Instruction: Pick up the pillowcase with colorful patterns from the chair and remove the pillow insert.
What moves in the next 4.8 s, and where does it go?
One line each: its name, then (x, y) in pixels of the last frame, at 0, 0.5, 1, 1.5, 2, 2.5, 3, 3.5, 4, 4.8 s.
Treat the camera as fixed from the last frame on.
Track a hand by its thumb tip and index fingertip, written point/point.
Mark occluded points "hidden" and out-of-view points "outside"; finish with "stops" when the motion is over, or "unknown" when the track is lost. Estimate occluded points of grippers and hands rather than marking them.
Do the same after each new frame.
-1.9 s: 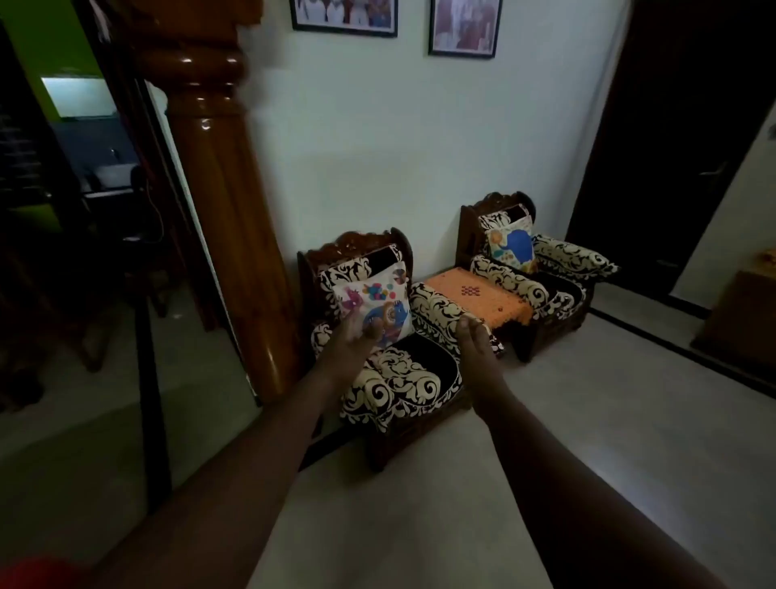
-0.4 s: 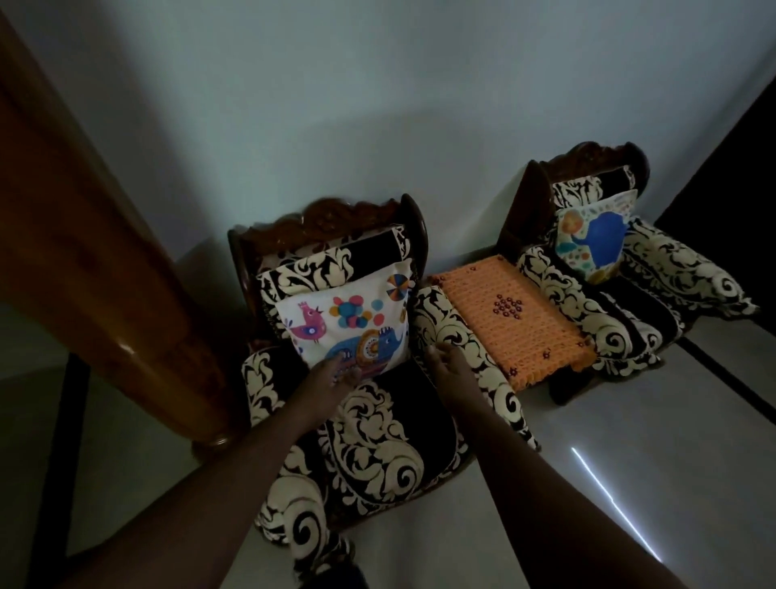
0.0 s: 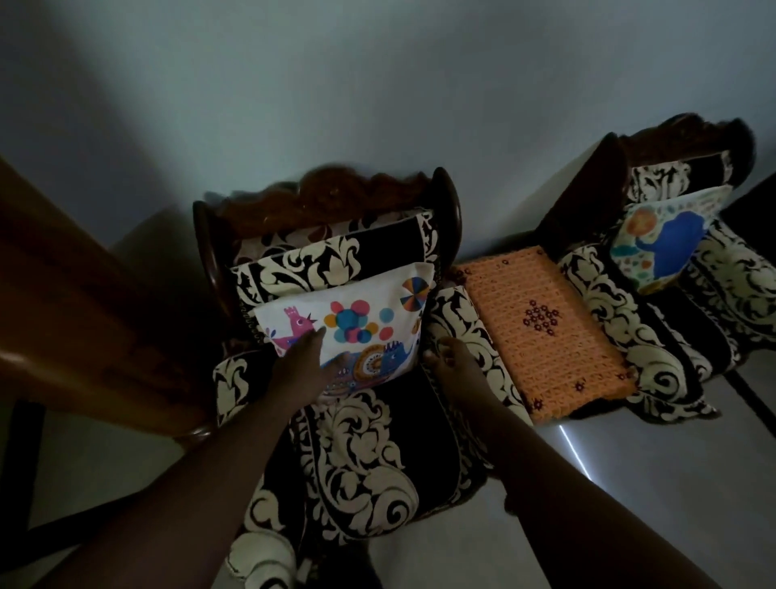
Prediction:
white pillowcase with colorful balloons and pink bird: (352, 332) (358, 332) (374, 362) (387, 369) (359, 367) (372, 364) (389, 371) (392, 383) (413, 401) (410, 403)
white pillow insert: hidden hidden hidden hidden hidden (358, 397) (371, 400) (395, 408) (400, 413) (390, 394)
left hand: (353, 349)/(320, 327) (311, 336)/(291, 306) (349, 382)/(347, 378) (404, 410)/(397, 420) (353, 422)/(310, 425) (345, 424)/(330, 428) (352, 408)/(344, 424) (386, 434)/(371, 438) (404, 372)/(387, 343) (397, 341)/(386, 337)
right hand: (425, 351)/(436, 343) (387, 335)/(397, 330) (380, 325)/(398, 335) (432, 349)/(431, 349) (370, 394)/(385, 412) (388, 424)/(395, 421) (390, 447)/(412, 420) (392, 344)/(414, 341) (404, 329)/(422, 323) (412, 309)/(414, 316)

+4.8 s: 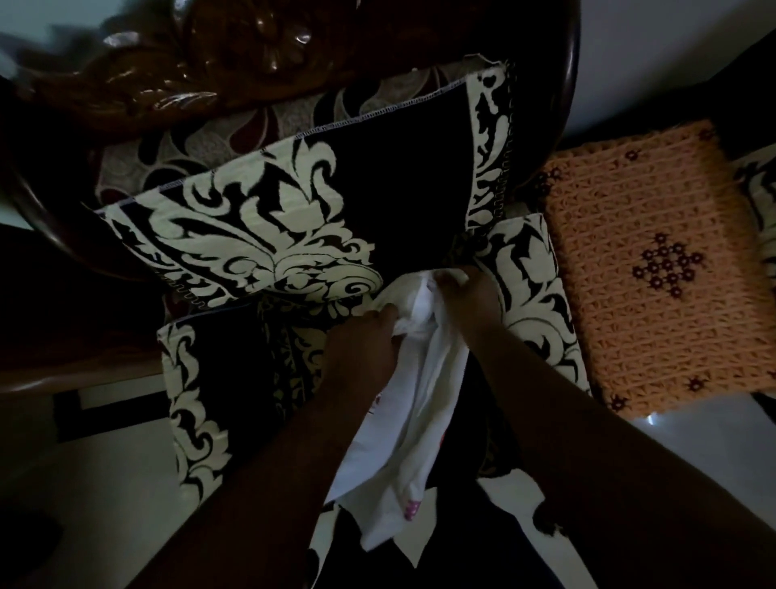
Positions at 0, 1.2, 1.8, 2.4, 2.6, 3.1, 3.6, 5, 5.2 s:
white pillowcase with colorful balloons and pink bird: (424, 395) (334, 463) outside outside outside hidden outside hidden hidden
white pillow insert: (382, 419) outside outside outside outside hidden outside hidden hidden
left hand: (403, 331)/(387, 320) (253, 323)/(226, 253) (163, 372)/(194, 299) outside outside unknown
right hand: (438, 270)/(444, 274) (511, 509)/(487, 532) unknown

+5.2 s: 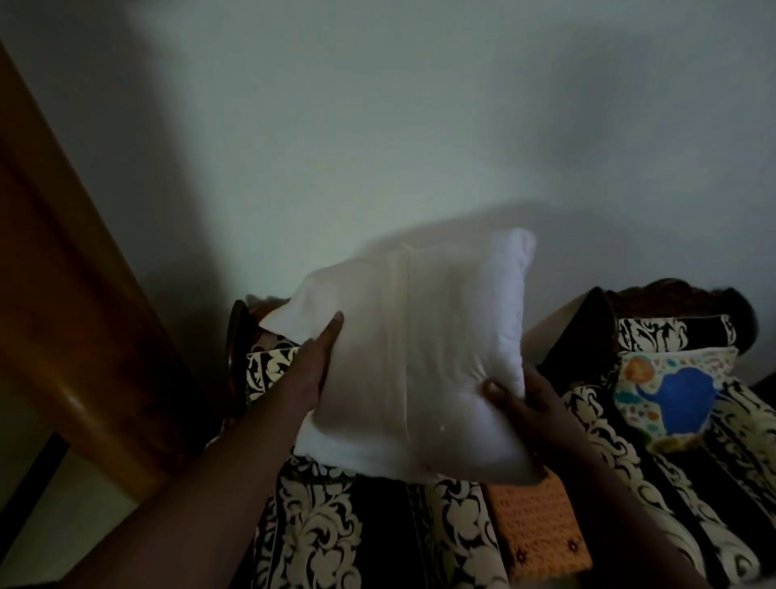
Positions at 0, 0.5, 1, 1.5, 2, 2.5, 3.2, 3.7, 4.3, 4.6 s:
white pillowcase with colorful balloons and pink bird: (355, 364) (366, 389) (358, 398) (352, 403) (348, 458) (315, 417) (281, 449) (257, 457) (302, 438) (278, 471)
white pillow insert: (458, 358) (474, 400) (455, 394) (462, 398) (450, 416) (428, 431) (407, 439) (387, 477) (370, 505) (370, 505)
left hand: (343, 312)/(346, 329) (355, 361)/(336, 349) (351, 335)/(343, 338) (316, 357)/(310, 363) (348, 353)/(341, 353) (358, 345)/(348, 344) (239, 391)/(237, 407) (231, 422)/(227, 441) (290, 431)/(283, 439) (283, 431)/(278, 421)
right hand: (487, 387)/(487, 364) (488, 339)/(515, 328) (471, 352)/(489, 331) (493, 363)/(511, 341) (466, 364)/(506, 334) (376, 412)/(393, 384) (399, 402)/(412, 381) (386, 424)/(400, 413) (331, 461)/(337, 417) (292, 415)/(285, 414)

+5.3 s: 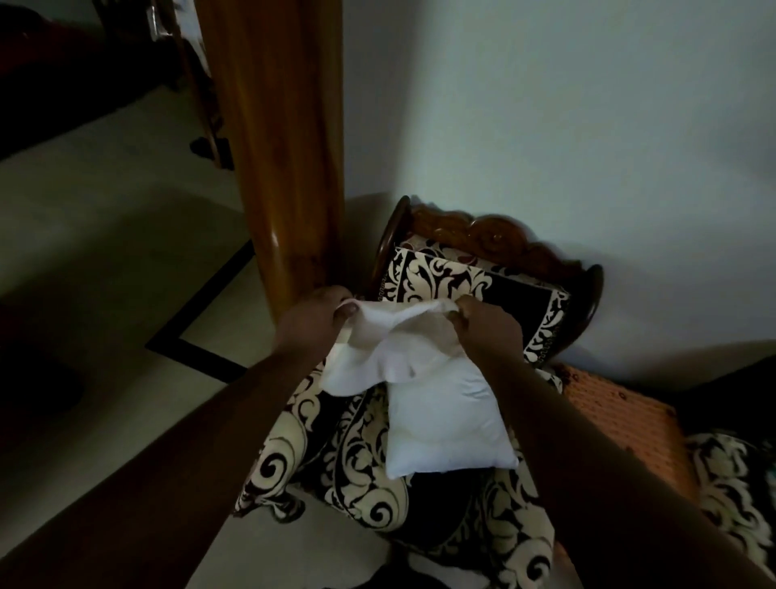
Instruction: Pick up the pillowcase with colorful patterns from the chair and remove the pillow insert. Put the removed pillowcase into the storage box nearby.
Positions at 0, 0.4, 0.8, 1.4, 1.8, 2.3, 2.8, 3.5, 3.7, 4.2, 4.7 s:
white pillowcase with colorful balloons and pink bird: (388, 344) (345, 440) (261, 471) outside outside hidden hidden hidden hidden hidden hidden
left hand: (351, 303)/(349, 301) (258, 348)/(260, 336) (151, 443)/(142, 454) outside unknown
right hand: (449, 312)/(459, 311) (406, 388)/(423, 369) (331, 407)/(339, 401) outside unknown

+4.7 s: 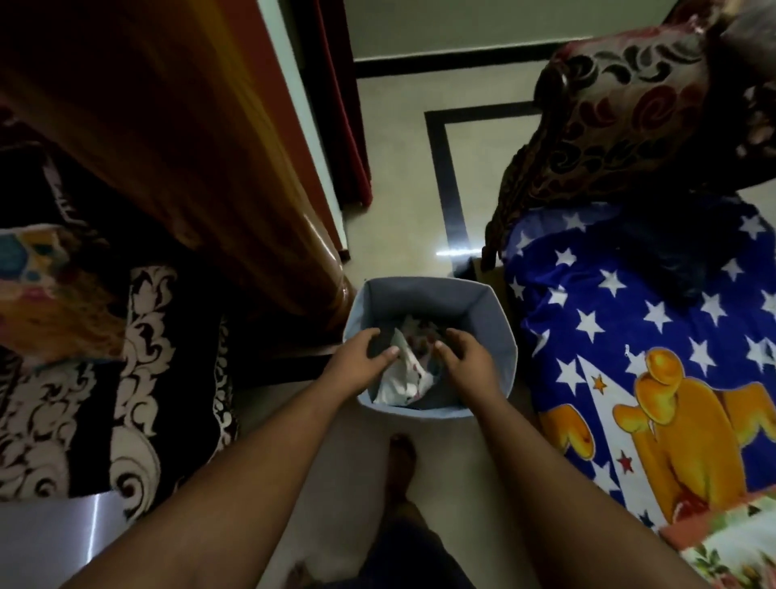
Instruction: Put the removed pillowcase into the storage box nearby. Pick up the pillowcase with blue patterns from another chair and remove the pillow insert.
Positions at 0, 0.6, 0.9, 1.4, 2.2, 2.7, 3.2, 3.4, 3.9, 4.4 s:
left hand: (397, 348)/(377, 327) outside unknown
right hand: (437, 344)/(446, 331) (2, 545)/(99, 451) outside unknown

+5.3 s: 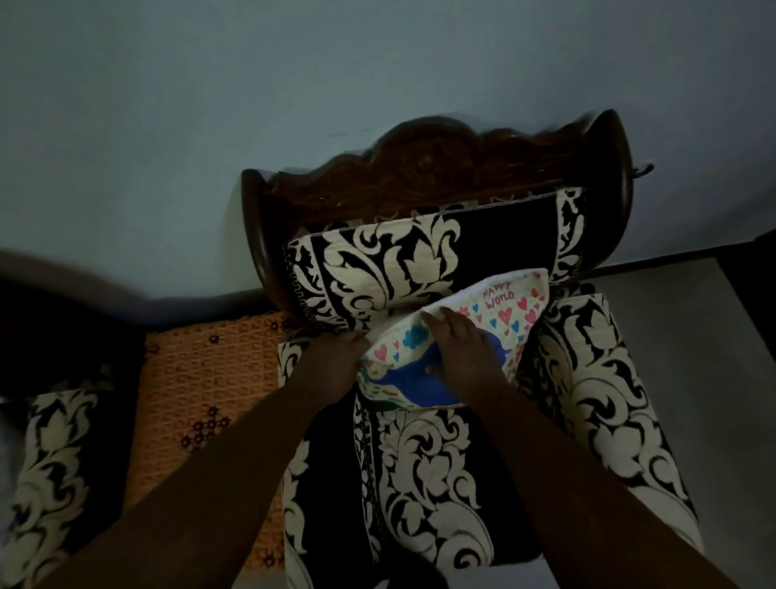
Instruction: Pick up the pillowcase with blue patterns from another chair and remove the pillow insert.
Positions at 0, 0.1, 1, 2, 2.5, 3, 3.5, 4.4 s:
pillowcase with blue elephant print: (451, 346) (448, 347) (214, 512) (272, 535) (272, 574) (227, 555) outside outside
white pillow insert: hidden hidden (147, 468) (219, 520) (252, 525) (272, 540) outside outside
left hand: (358, 365)/(362, 349) (355, 382)/(364, 367) (70, 467)/(84, 438) (116, 508)/(102, 522) outside/(168, 478) (303, 524)/(261, 426) (337, 542)/(319, 462) outside/(275, 496)
right hand: (429, 366)/(426, 311) (426, 374)/(419, 317) (255, 492)/(229, 472) outside (307, 499)/(380, 458) (304, 555)/(305, 527) (348, 495)/(352, 502) (252, 536)/(332, 504)

